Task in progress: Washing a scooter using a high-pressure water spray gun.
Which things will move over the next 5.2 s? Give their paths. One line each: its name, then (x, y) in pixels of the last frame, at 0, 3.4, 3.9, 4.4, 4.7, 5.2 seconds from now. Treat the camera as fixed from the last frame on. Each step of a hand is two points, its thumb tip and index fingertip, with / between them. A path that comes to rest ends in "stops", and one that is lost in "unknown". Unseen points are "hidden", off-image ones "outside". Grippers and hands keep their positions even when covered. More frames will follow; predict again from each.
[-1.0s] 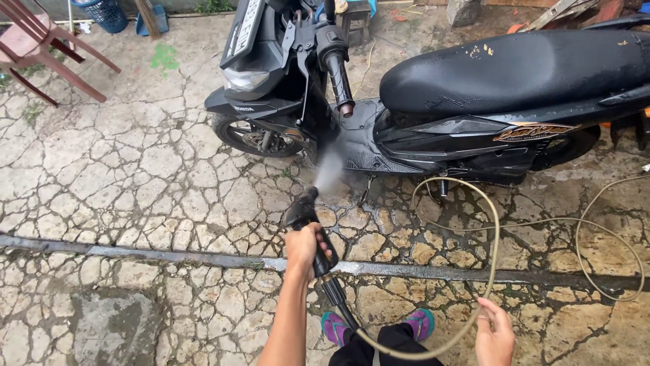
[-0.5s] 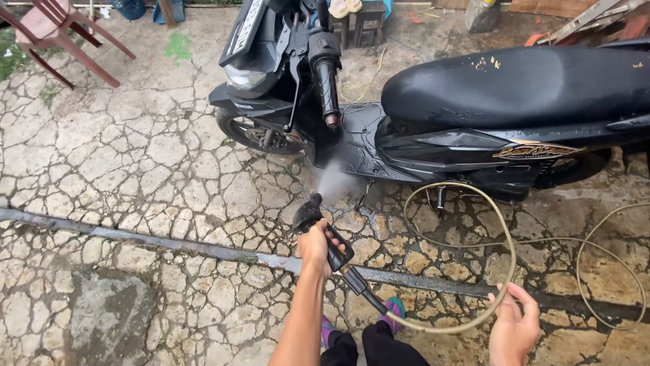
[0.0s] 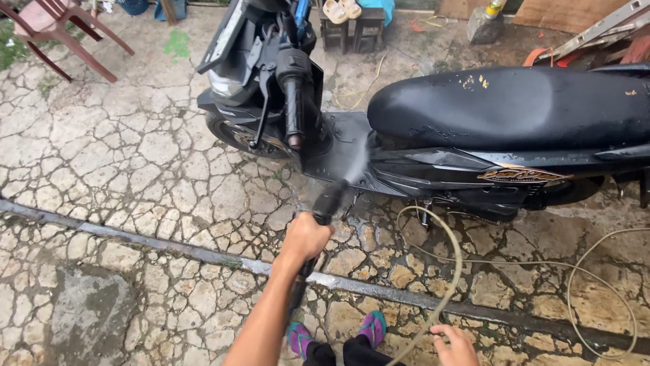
black high-pressure spray gun: (324, 208) outside (66, 250) (188, 294) (251, 310) (370, 321)
beige water hose: (455, 277) outside outside outside outside outside
left hand: (327, 229)/(319, 235) outside (37, 252)/(63, 240) (165, 322)/(178, 293) (229, 338)/(238, 307) (357, 361)/(347, 326)

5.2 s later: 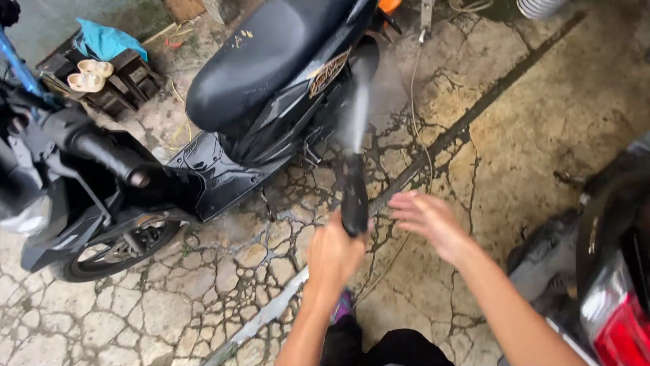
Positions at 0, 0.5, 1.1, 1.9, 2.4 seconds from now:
black high-pressure spray gun: (353, 196) (406, 163) (427, 127) (401, 48) (407, 48)
beige water hose: (429, 163) (459, 76) (449, 49) (437, 33) (426, 33)
left hand: (371, 222)/(348, 218) (438, 169)/(414, 178) (463, 117)/(442, 134) (417, 57)/(406, 65) (430, 55)/(420, 62)
right hand: (411, 192)/(396, 196) (390, 127)/(380, 144) (400, 101)/(393, 116) (450, 62)/(441, 84) (447, 72)/(442, 86)

